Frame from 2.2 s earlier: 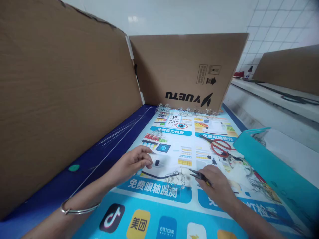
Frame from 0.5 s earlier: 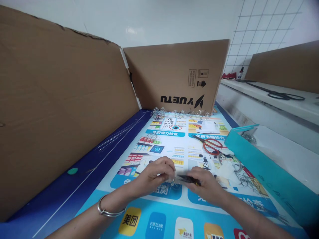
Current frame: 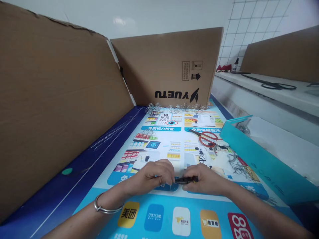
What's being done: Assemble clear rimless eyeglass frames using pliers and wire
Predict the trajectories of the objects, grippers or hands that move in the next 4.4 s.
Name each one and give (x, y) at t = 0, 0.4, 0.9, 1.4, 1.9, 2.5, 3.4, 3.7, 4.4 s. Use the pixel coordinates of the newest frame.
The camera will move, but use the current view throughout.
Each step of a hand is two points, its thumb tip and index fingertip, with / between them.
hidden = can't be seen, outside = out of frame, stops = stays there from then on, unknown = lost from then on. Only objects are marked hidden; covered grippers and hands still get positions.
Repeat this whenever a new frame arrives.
needle-nose pliers with black and yellow handles: (185, 181) (184, 184) (186, 169) (185, 171) (184, 175) (185, 164) (181, 164) stops
clear wire eyeglass frame with black temple arm: hidden hidden hidden hidden hidden (170, 176) (171, 184) stops
left hand: (171, 181)/(174, 189) (171, 180)/(172, 189) (169, 161)/(173, 164) (172, 166)/(169, 173) (173, 168)/(171, 177) (156, 164)/(160, 161) (158, 162)/(160, 163) (158, 162)/(160, 164) (157, 165)/(157, 168)
right hand: (185, 189)/(186, 189) (185, 191)/(188, 194) (185, 175)/(189, 180) (184, 177)/(189, 182) (181, 180)/(186, 186) (181, 166)/(184, 169) (180, 166)/(178, 166) stops

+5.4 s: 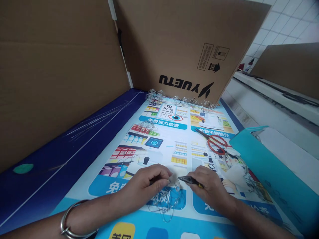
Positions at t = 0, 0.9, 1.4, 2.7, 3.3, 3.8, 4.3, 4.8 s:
clear wire eyeglass frame with black temple arm: (166, 196) (167, 196) (166, 198) (165, 199) (165, 199) (165, 196) (164, 188) (164, 189)
left hand: (167, 180)/(168, 185) (165, 180)/(170, 183) (164, 186)/(170, 184) (161, 188)/(168, 186) (161, 186)/(165, 188) (164, 186)/(166, 191) (165, 179)/(165, 176) (162, 179)/(164, 178)
right hand: (189, 183)/(187, 181) (190, 184)/(186, 181) (189, 184)/(185, 180) (189, 184)/(185, 183) (188, 185)/(185, 183) (189, 184)/(185, 183) (189, 183)/(184, 178) (187, 181)/(181, 177)

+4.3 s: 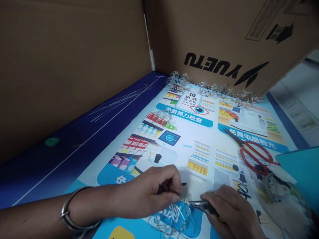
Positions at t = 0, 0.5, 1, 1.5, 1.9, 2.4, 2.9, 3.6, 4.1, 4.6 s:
needle-nose pliers with black and yellow handles: (205, 206) (202, 204) (199, 205) (200, 205) (200, 207) (200, 208) (200, 208) (201, 210) (199, 207) (197, 206)
clear wire eyeglass frame with black temple arm: (174, 214) (175, 214) (174, 222) (170, 229) (171, 230) (173, 226) (173, 225) (173, 224) (170, 223) (170, 224)
left hand: (178, 198)/(179, 194) (173, 196)/(177, 196) (170, 205)/(177, 203) (162, 208)/(172, 208) (166, 208)/(176, 211) (173, 206)/(178, 208) (174, 208)/(176, 212) (178, 203)/(177, 210) (176, 195)/(177, 202) (178, 197)/(176, 204)
right hand: (210, 210)/(203, 199) (207, 206)/(199, 198) (203, 206)/(196, 200) (204, 208)/(196, 201) (204, 209)/(197, 202) (205, 209)/(198, 205) (206, 210)/(198, 204) (206, 209)/(199, 204) (206, 207)/(198, 200) (206, 208)/(198, 199)

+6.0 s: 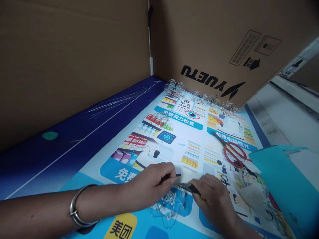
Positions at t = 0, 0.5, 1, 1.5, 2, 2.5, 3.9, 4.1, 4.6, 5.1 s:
needle-nose pliers with black and yellow handles: (190, 188) (192, 188) (193, 189) (191, 194) (192, 192) (186, 197) (186, 200) (186, 201) (185, 200) (189, 199)
clear wire eyeglass frame with black temple arm: (170, 200) (171, 201) (171, 204) (170, 210) (171, 206) (168, 206) (173, 212) stops
left hand: (171, 179)/(172, 184) (173, 182)/(173, 187) (179, 187)/(181, 189) (181, 193)/(183, 196) (176, 189)/(174, 193) (174, 180)/(169, 189) (173, 191)/(173, 193) stops
right hand: (196, 188)/(190, 185) (194, 189)/(194, 195) (195, 192)/(198, 201) (197, 198)/(198, 203) (197, 195)/(197, 197) (196, 206)/(191, 198) (201, 214)/(196, 209) (199, 212)/(195, 206) (198, 211)/(194, 205) (202, 210)/(197, 206)

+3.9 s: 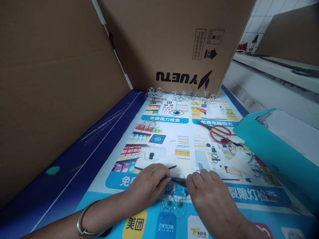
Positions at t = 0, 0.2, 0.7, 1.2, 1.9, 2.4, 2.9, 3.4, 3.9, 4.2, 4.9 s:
clear wire eyeglass frame with black temple arm: (172, 193) (172, 194) (172, 193) (172, 193) (170, 195) (170, 193) (170, 194) (170, 194) (169, 192) (167, 189) (165, 193)
left hand: (168, 178)/(169, 180) (168, 177)/(169, 179) (168, 177)/(168, 180) (167, 179)/(168, 181) (167, 179)/(170, 183) (162, 179)/(170, 183) (164, 179)/(170, 184) (164, 180)/(169, 185) (165, 180)/(170, 184) (166, 176)/(170, 182) (168, 177)/(168, 181)
right hand: (197, 188)/(192, 185) (196, 187)/(191, 184) (194, 187)/(189, 184) (198, 185)/(193, 183) (192, 182)/(190, 183) (192, 178)/(189, 180) (195, 181)/(192, 185) (191, 180)/(191, 185) (193, 180)/(192, 184) (197, 182)/(194, 184) (193, 183)/(192, 186)

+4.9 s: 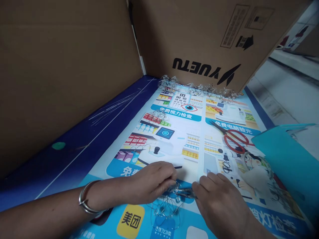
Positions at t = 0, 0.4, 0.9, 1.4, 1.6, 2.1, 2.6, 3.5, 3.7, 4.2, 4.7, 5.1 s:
needle-nose pliers with black and yellow handles: (188, 193) (189, 186) (184, 189) (186, 192) (189, 187) (187, 190) (184, 194) (183, 193) (183, 195) (185, 193) (185, 195) (186, 197)
clear wire eyeglass frame with black temple arm: (168, 200) (168, 198) (166, 199) (166, 202) (167, 202) (170, 201) (172, 206) (170, 208) (169, 206) (168, 204) (169, 210) (170, 211)
left hand: (173, 182)/(172, 186) (172, 182)/(171, 188) (168, 181)/(171, 187) (168, 185)/(171, 190) (171, 183)/(171, 187) (173, 184)/(173, 186) (171, 185)/(172, 189) (169, 183)/(170, 183) (169, 183)/(169, 182) (172, 183)/(171, 178) (173, 186)/(171, 186) (173, 188)/(173, 190)
right hand: (199, 192)/(197, 196) (203, 187)/(197, 188) (198, 187)/(188, 182) (198, 189)/(189, 183) (199, 184)/(195, 185) (201, 196)/(196, 196) (201, 202)/(199, 206) (200, 203)/(196, 204) (199, 201)/(193, 200) (196, 195)/(193, 200) (198, 198)/(196, 203) (201, 200)/(197, 205)

